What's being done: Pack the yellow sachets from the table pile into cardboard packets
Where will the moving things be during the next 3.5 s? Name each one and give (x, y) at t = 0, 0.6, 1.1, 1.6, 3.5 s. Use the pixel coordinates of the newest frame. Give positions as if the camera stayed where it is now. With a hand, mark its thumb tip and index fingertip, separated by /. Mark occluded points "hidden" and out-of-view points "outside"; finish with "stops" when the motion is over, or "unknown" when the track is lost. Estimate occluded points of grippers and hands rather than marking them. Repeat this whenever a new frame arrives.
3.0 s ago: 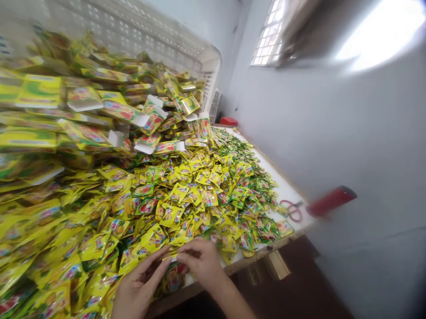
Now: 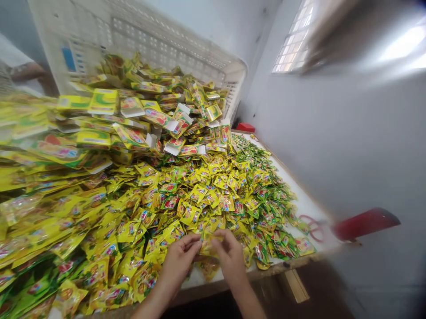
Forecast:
yellow cardboard packet: hidden (136, 197) (174, 216) (181, 233) (186, 266)
yellow-green sachets: (207, 244) (212, 244) (216, 244) (195, 210) hidden
left hand: (203, 241)/(203, 238) (146, 196)/(151, 186) (152, 231)/(175, 215) (180, 238)/(175, 223) (182, 265)/(184, 256)

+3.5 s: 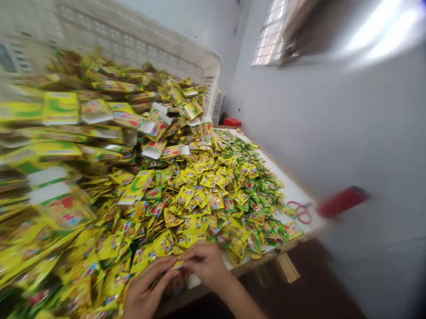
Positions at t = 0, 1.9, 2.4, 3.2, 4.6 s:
right hand: (180, 267)/(181, 261) (242, 196)/(237, 178) (242, 182)/(245, 171) (234, 224)/(215, 211) (219, 219)/(220, 217)

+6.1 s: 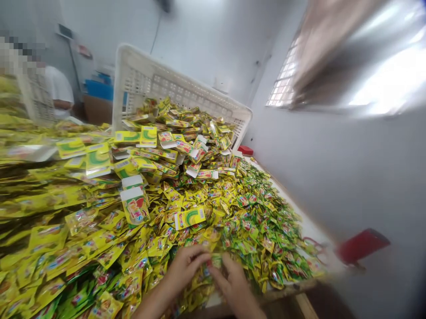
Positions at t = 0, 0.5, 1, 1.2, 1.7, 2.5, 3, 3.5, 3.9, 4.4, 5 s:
yellow cardboard packet: (190, 217) (193, 228) (162, 261) (169, 250) (195, 279) (196, 281) (194, 286) (193, 287) (196, 290) hidden hidden
yellow-green sachets: (214, 262) (231, 256) (194, 285) (198, 263) (203, 256) hidden hidden hidden hidden hidden hidden
left hand: (205, 252)/(210, 250) (185, 236)/(188, 228) (157, 264)/(162, 262) (175, 252)/(171, 243) (201, 273)/(201, 262) (192, 282)/(194, 269) (191, 277)/(191, 262) (190, 282)/(191, 272) (195, 290)/(199, 278) unknown
right hand: (214, 268)/(213, 266) (232, 259)/(229, 261) (198, 285)/(197, 282) (199, 267)/(198, 266) (212, 261)/(206, 255) (206, 267)/(203, 269) (202, 268)/(197, 264) (197, 275)/(197, 270) (208, 281)/(201, 276) (199, 227)/(193, 219) (200, 229)/(194, 228)

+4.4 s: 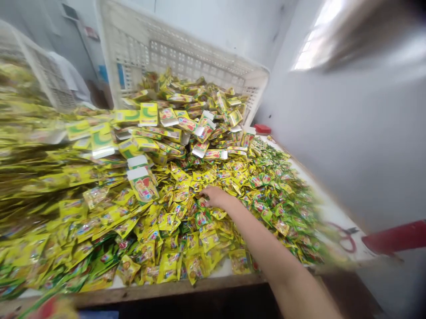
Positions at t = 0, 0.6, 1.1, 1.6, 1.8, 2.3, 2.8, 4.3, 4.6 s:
yellow cardboard packet: (142, 184) (142, 184) (207, 231) (198, 248) (197, 252) (200, 262) (198, 257) hidden hidden
yellow-green sachets: (203, 200) (200, 207) (223, 206) (200, 233) hidden hidden hidden hidden hidden
right hand: (206, 206)/(200, 197) (206, 208)/(200, 206) (223, 208)/(220, 204) (203, 240)/(199, 232) (197, 250)/(196, 254) (202, 255)/(207, 247) (199, 253)/(200, 249) (199, 226)/(203, 212) (206, 234)/(207, 222)

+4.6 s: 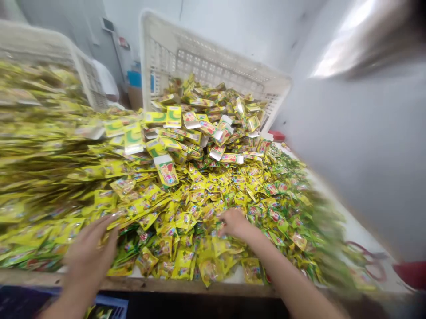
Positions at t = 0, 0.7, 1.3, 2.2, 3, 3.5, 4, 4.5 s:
yellow cardboard packet: (166, 170) (197, 214) (210, 246) (214, 252) (210, 258) (212, 258) hidden hidden
right hand: (220, 235)/(221, 223) (227, 230)/(228, 222) (222, 227)/(221, 218) (219, 251)/(215, 250) (213, 249)/(213, 245) (227, 247)/(219, 243) (240, 203)/(236, 196) (233, 198)/(233, 192)

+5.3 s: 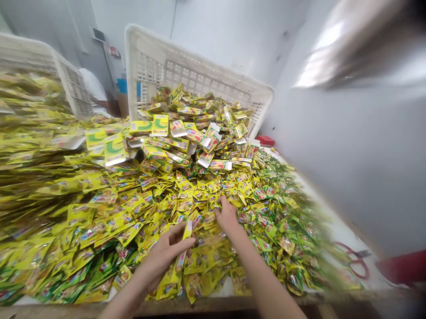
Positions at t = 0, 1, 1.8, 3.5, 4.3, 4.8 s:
yellow cardboard packet: (184, 245) (195, 267) (194, 274) (202, 268) (195, 278) (203, 268)
yellow-green sachets: (217, 207) (199, 238) (196, 253) hidden hidden hidden
left hand: (191, 234)/(191, 223) (201, 264)/(201, 257) (200, 268)/(199, 251) (198, 267)/(194, 272) (189, 272)/(197, 259) (199, 261)/(199, 250)
right hand: (218, 208)/(218, 200) (202, 247)/(197, 239) (214, 247)/(197, 248) (198, 273)/(200, 260) (206, 268)/(205, 263) (209, 254)/(205, 250)

